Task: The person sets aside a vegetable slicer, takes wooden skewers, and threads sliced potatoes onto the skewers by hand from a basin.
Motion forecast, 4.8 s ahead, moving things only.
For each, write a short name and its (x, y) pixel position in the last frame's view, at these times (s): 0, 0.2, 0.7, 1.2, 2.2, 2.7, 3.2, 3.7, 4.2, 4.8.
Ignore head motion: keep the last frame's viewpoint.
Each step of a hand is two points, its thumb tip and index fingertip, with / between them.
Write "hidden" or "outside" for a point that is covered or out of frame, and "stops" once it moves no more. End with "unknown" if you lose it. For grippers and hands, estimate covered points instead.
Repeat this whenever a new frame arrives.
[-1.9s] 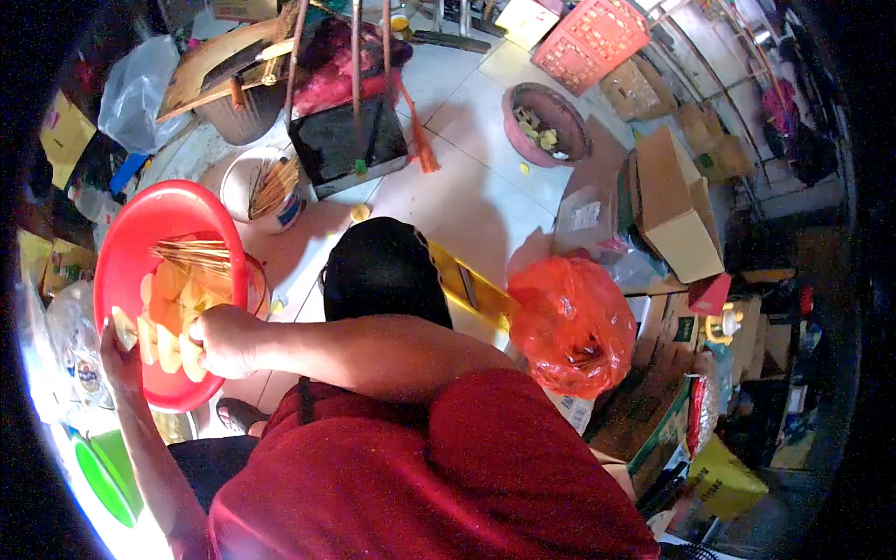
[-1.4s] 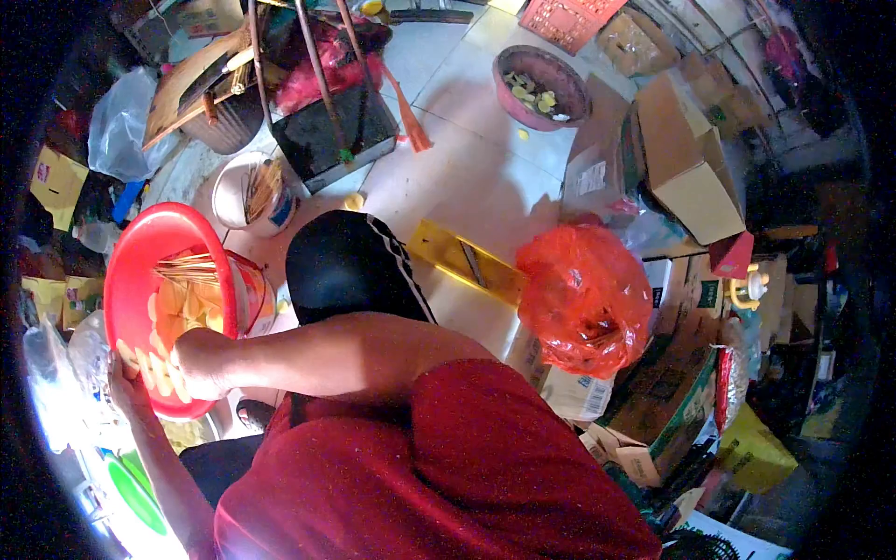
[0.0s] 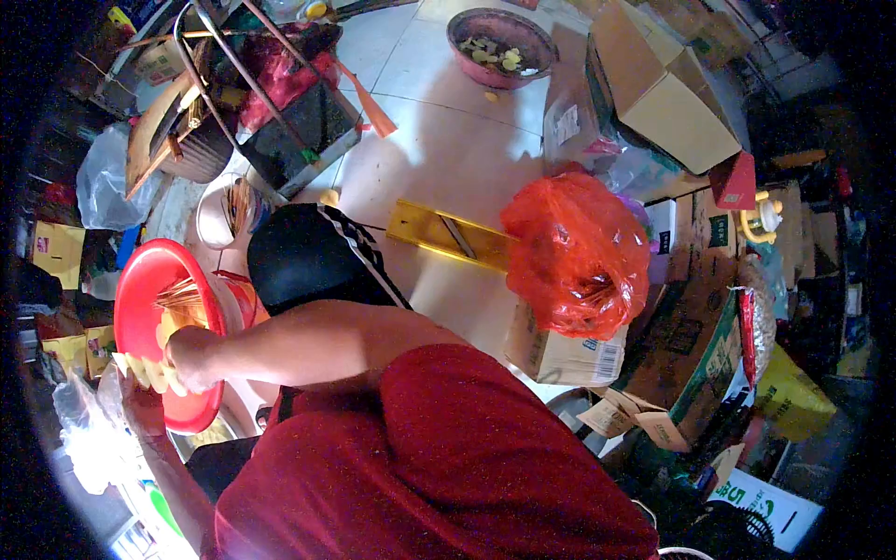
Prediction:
red plastic basin: (168, 330) (168, 330) (168, 330) (168, 340) (188, 301) (190, 304) (170, 320) (174, 308) (169, 316) (176, 344)
skewer loaded with potato slices: (150, 374) (149, 374) (151, 375) (138, 394) (124, 479) (124, 491) (126, 459) (131, 443) (136, 443) (143, 419)
left hand: (130, 374)/(128, 357) (128, 376)/(124, 357) (130, 376)/(124, 355) (120, 400)/(116, 391) (119, 497)/(114, 487) (125, 508)/(120, 492) (113, 459)/(109, 445) (116, 444)/(113, 431) (121, 442)/(116, 427) (128, 419)/(123, 414)
right hand: (194, 380)/(190, 378) (193, 379)/(188, 375) (187, 385)/(188, 377) (185, 298)/(192, 263) (221, 272)/(224, 252) (219, 273)/(223, 256) (206, 290)/(213, 281) (195, 243)/(209, 254) (192, 288)/(208, 291) (220, 308)/(231, 313)

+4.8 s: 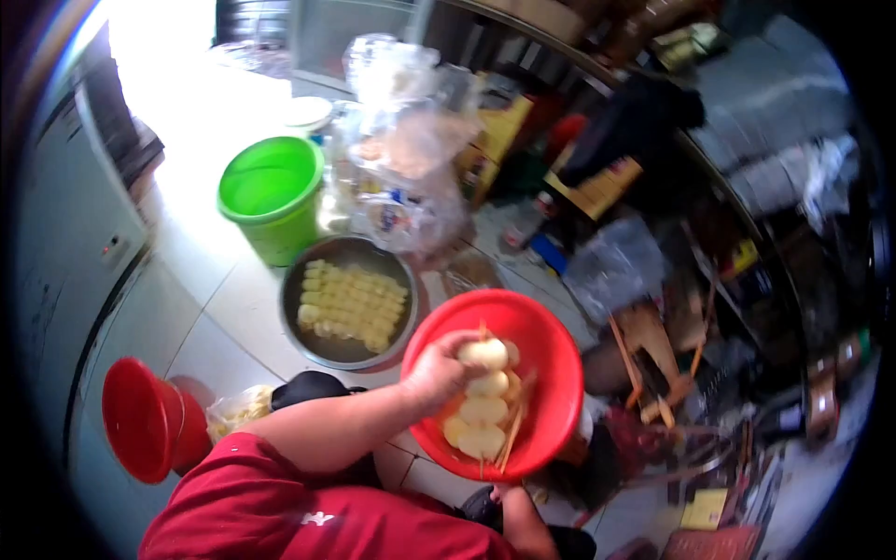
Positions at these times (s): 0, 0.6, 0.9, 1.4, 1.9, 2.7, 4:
skewer loaded with potato slices: (483, 399) (477, 408) (488, 420) (492, 418) (499, 426) (558, 426) (506, 432)
left hand: (488, 367)/(484, 337) (500, 389)/(502, 362) (510, 403)/(513, 380) (517, 402)/(520, 381) (516, 406)/(513, 382) (469, 399)/(470, 386) (500, 374)/(503, 363)
right hand: (511, 447)/(498, 447) (510, 470)/(505, 464) (494, 472)/(485, 475) (496, 474)/(489, 479) (496, 476)/(488, 475) (545, 467)/(536, 462) (508, 480)/(500, 481)

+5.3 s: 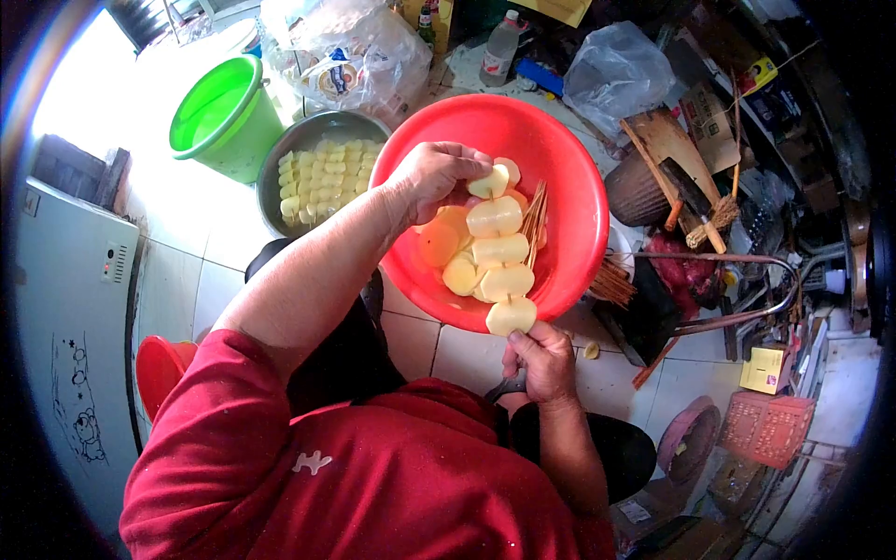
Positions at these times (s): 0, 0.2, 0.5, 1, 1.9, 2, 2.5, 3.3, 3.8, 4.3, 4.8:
skewer loaded with potato slices: (503, 263) (502, 265) (502, 267) (508, 255) (535, 202) (541, 207) stops
small potato slice: (489, 181) (490, 189) (492, 198) (504, 188) (516, 169) (528, 178) stops
wooden skewer: hidden hidden hidden hidden hidden hidden hidden (516, 268) (507, 263) (499, 257) (496, 280)
left hand: (486, 163)/(489, 165) (491, 174)/(490, 177) (494, 185)/(490, 190) (506, 188)/(504, 185) (439, 235)/(439, 221) (438, 232)/(437, 221) (436, 235)/(430, 223) (427, 215)/(438, 211) (425, 228)/(438, 214) (438, 239)/(437, 226) (470, 205)/(474, 204)
right hand: (513, 333)/(504, 331) (513, 333)/(503, 332) (513, 332)/(503, 332) (518, 322)/(506, 322) (560, 237)/(574, 229) (569, 246)/(591, 224) (484, 258)/(492, 263) (518, 298)/(514, 293) (507, 304)/(505, 294) (501, 307)/(501, 297) (499, 314)/(502, 295)

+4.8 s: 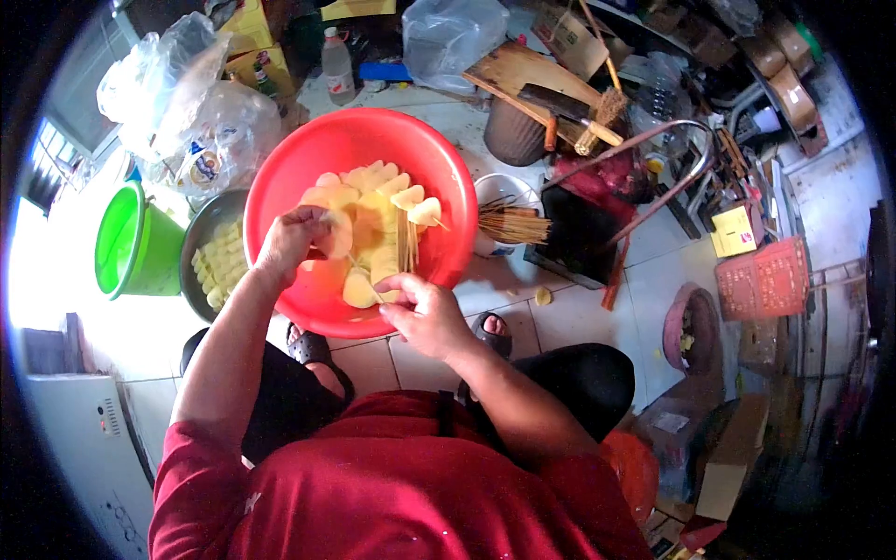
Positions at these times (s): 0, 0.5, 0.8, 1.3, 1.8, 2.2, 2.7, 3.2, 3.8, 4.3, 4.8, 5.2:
wooden skewer: (368, 281) (354, 262) (353, 262) (357, 260) (354, 260) (361, 242) (362, 228) (365, 237) (354, 245) (333, 250) stops
round potato slice: (335, 234) (305, 202) (303, 202) (320, 211) (330, 218) (360, 245) (377, 280) (385, 278) (374, 286) (365, 297) stops
left hand: (324, 226)/(331, 223) (288, 195)/(296, 186) (287, 194)/(295, 184) (299, 197)/(311, 192) (315, 200)/(324, 201) (350, 227)/(357, 229) (370, 263)/(373, 263) (328, 256)/(325, 242) (320, 245)/(319, 241) (278, 190)/(279, 177) stops
right hand: (384, 310)/(383, 292) (383, 306)/(381, 295) (381, 305)/(379, 296) (384, 303)/(381, 291) (379, 305)/(379, 294) (385, 281)/(382, 277) (381, 289)/(378, 277) (389, 289)/(386, 284) (384, 298)/(382, 299) (375, 310)/(374, 306) stops

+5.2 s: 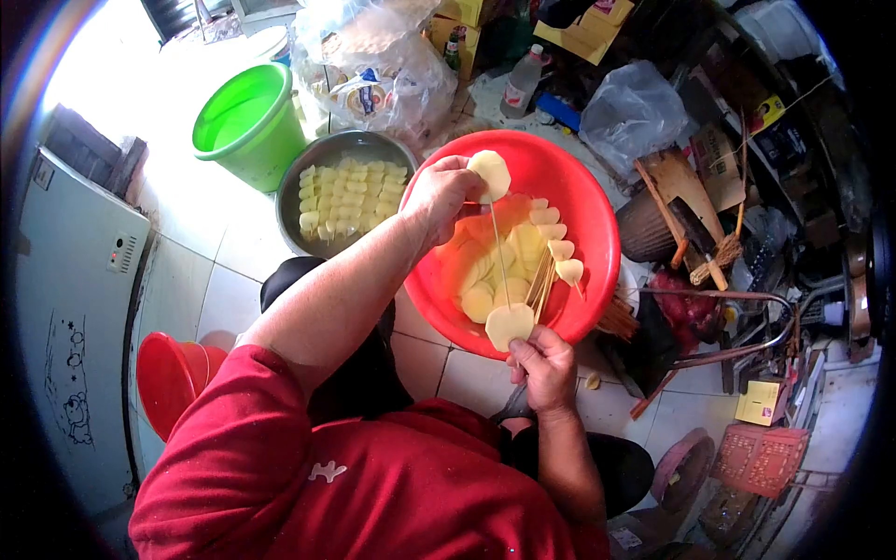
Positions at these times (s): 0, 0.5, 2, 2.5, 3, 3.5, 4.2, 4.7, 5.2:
wooden skewer: (501, 269) (508, 272) (541, 260) (539, 263) (505, 280) (501, 276) (503, 278) (506, 279) (519, 272)
round potato slice: (510, 326) (518, 329) (538, 309) (536, 314) (510, 326) (509, 329) (509, 329) (508, 332) (521, 320)
round potato slice: (487, 176) (499, 193) (542, 274) (540, 277) (507, 289) (504, 292) (507, 292) (506, 296) (520, 283)
round potato slice: hidden hidden hidden hidden (491, 207) (484, 186) (496, 208) (502, 219) (518, 247)
left hand: (480, 180)/(485, 169) (485, 190)/(492, 192) (504, 231)/(501, 233) (461, 256)/(459, 244) (490, 202)/(487, 196) (480, 171)/(479, 166) (492, 183)/(493, 185) (500, 197)/(500, 201) (513, 224)/(510, 233)
right hand: (515, 342)/(512, 336) (524, 341)/(520, 333) (540, 323)/(537, 319) (538, 326)/(535, 322) (514, 338)/(513, 337) (514, 341)/(511, 339) (513, 341)/(510, 338) (511, 346)/(509, 339) (522, 335)/(521, 326)

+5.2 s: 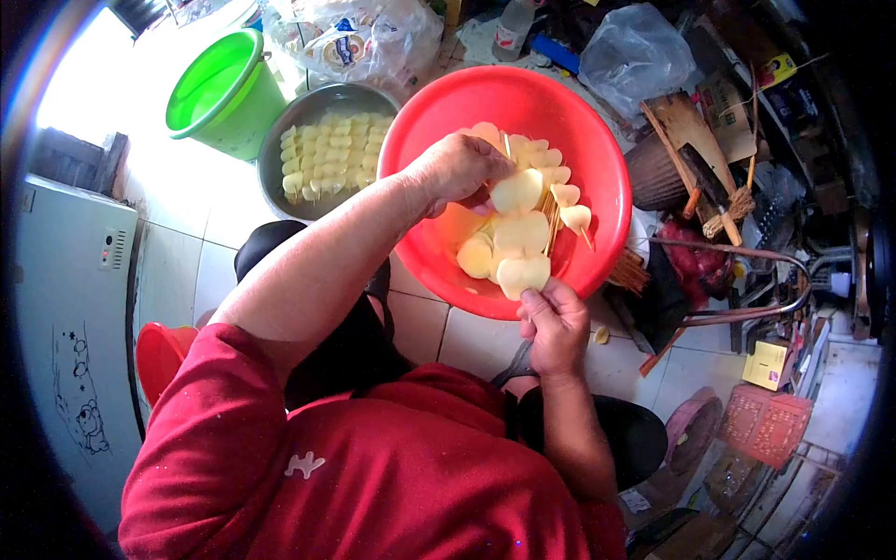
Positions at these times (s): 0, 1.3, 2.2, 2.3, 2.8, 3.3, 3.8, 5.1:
wooden skewer: (519, 221) (523, 226) (550, 215) (551, 217) (568, 219) (539, 231) (522, 227) (523, 226)
round potato slice: (524, 276) (529, 278) (552, 272) (552, 272) (567, 273) (544, 282) (532, 286) (532, 287)
round potato slice: (521, 234) (526, 237) (552, 229) (553, 229) (569, 230) (541, 242) (526, 242) (527, 243)
round potato slice: (517, 192) (516, 193) (549, 184) (549, 185) (568, 188) (532, 199) (514, 196) (517, 196)
round potato slice: hidden hidden hidden hidden hidden (521, 157) (498, 122) (496, 121)
left hand: (510, 166)/(507, 176) (495, 148)/(493, 145) (464, 198)/(470, 191) (464, 192)/(464, 185) (511, 268)/(506, 243) (513, 157)/(512, 147) (489, 119)/(487, 109) (484, 113)/(493, 113)
right hand: (526, 294)/(524, 282) (536, 293)/(533, 287) (557, 288)/(554, 274) (559, 287)/(555, 275) (572, 289)/(567, 278) (552, 298)/(546, 289) (538, 302)/(534, 289) (541, 304)/(536, 292)

